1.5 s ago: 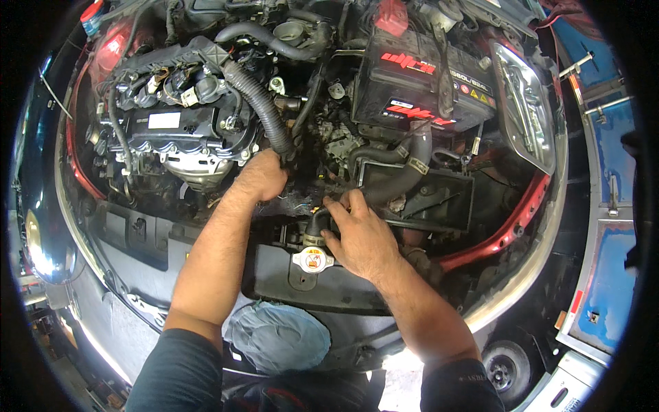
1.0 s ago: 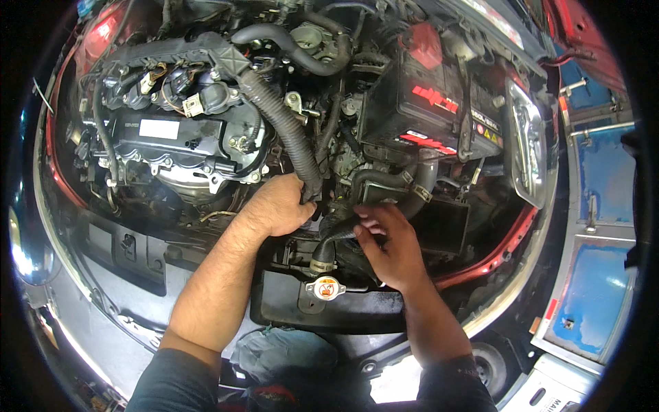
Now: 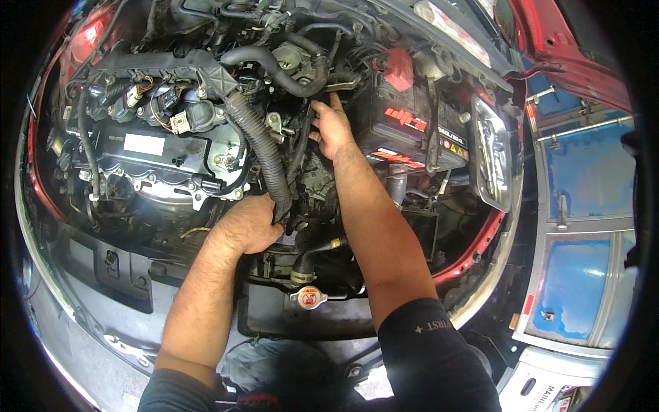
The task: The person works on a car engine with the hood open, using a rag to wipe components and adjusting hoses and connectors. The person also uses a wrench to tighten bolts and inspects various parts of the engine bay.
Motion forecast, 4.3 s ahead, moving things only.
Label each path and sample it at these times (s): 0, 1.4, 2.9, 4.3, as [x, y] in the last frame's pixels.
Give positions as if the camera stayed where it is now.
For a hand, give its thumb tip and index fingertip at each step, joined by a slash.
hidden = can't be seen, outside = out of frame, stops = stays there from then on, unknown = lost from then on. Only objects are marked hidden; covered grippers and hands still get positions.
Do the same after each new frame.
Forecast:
black control module with metal bracket: [329, 91] [353, 106] [386, 110] [329, 57]
black corrugated wiring harness: [265, 147] [269, 143] [279, 143] [272, 137]
left hand: [276, 228]/[269, 210] [289, 227]/[281, 213] [302, 216]/[293, 203] [306, 207]/[296, 196]
right hand: [311, 103]/[323, 91] [344, 136]/[357, 103] [364, 130]/[396, 106] [329, 54]/[360, 53]

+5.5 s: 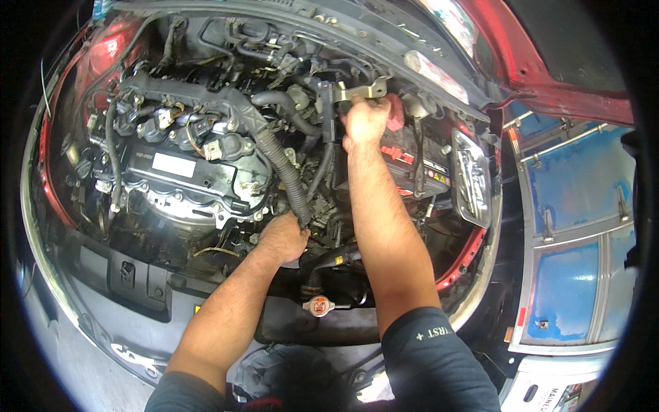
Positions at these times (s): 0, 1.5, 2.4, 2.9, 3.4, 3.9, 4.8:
stained white rag: hidden hidden [363, 252] [352, 260] [385, 243] [357, 226] [329, 226]
left hand: [306, 232]/[297, 221] [309, 225]/[284, 217] [367, 246]/[360, 240] [358, 236]/[344, 228] [356, 255]/[356, 226] [342, 222]/[331, 194] [326, 211]/[326, 201]
right hand: [354, 94]/[365, 93] [358, 245]/[361, 240] [357, 272]/[352, 265] [356, 287]/[369, 275] [409, 243]/[396, 243] [382, 225]/[377, 218] [320, 249]/[337, 209]

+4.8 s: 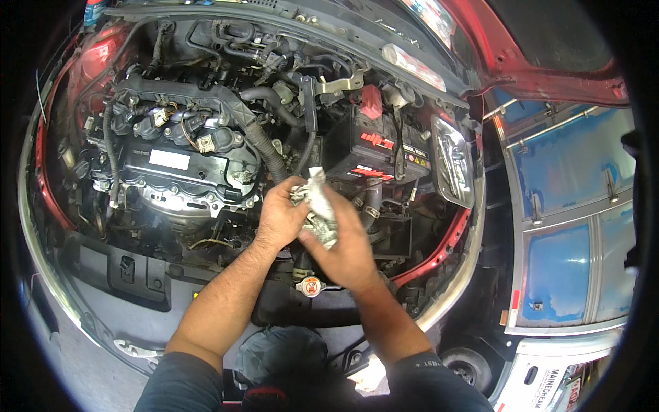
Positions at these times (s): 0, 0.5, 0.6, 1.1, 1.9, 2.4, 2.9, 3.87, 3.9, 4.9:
stained white rag: [316, 209] [269, 73] [267, 78] hidden hidden hidden hidden hidden hidden hidden
black corrugated wiring harness: [271, 156] [271, 156] [271, 156] [271, 156] [271, 156] [271, 156] [271, 156] [246, 165] stops
left hand: [312, 196]/[312, 187] [318, 189]/[329, 176] [329, 204]/[338, 197] [344, 224]/[349, 217] [340, 218]/[343, 206] [347, 229]/[346, 216] [321, 205]/[321, 197] [281, 206]/[267, 208] [277, 206]/[264, 208] [273, 210]/[263, 207]
right hand: [309, 229]/[322, 192] [278, 78]/[281, 70] [276, 84]/[280, 77] [282, 84]/[285, 75] [294, 97]/[290, 92] [287, 97]/[279, 92] [378, 148]/[374, 141] [280, 295]/[281, 283] [275, 294]/[280, 284] [273, 293]/[281, 285]

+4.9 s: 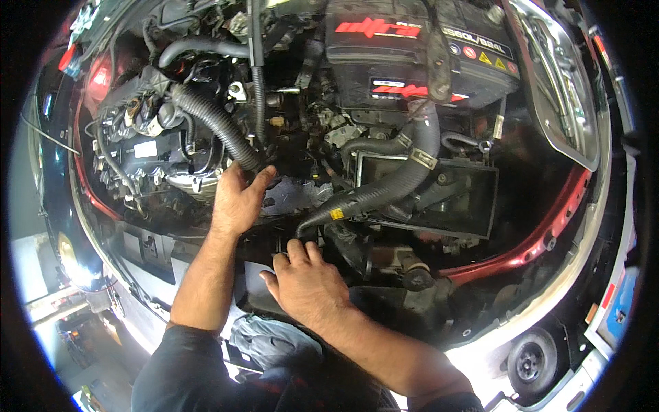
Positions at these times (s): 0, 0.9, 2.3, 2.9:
black corrugated wiring harness: [219, 124] [272, 87] [270, 102] [255, 112]
left hand: [270, 168]/[264, 165] [319, 183]/[282, 147] [321, 179]/[303, 132] [309, 176]/[296, 141]
right hand: [264, 276]/[285, 263] [301, 113]/[295, 121] [302, 85]/[288, 98] [286, 95]/[275, 104]

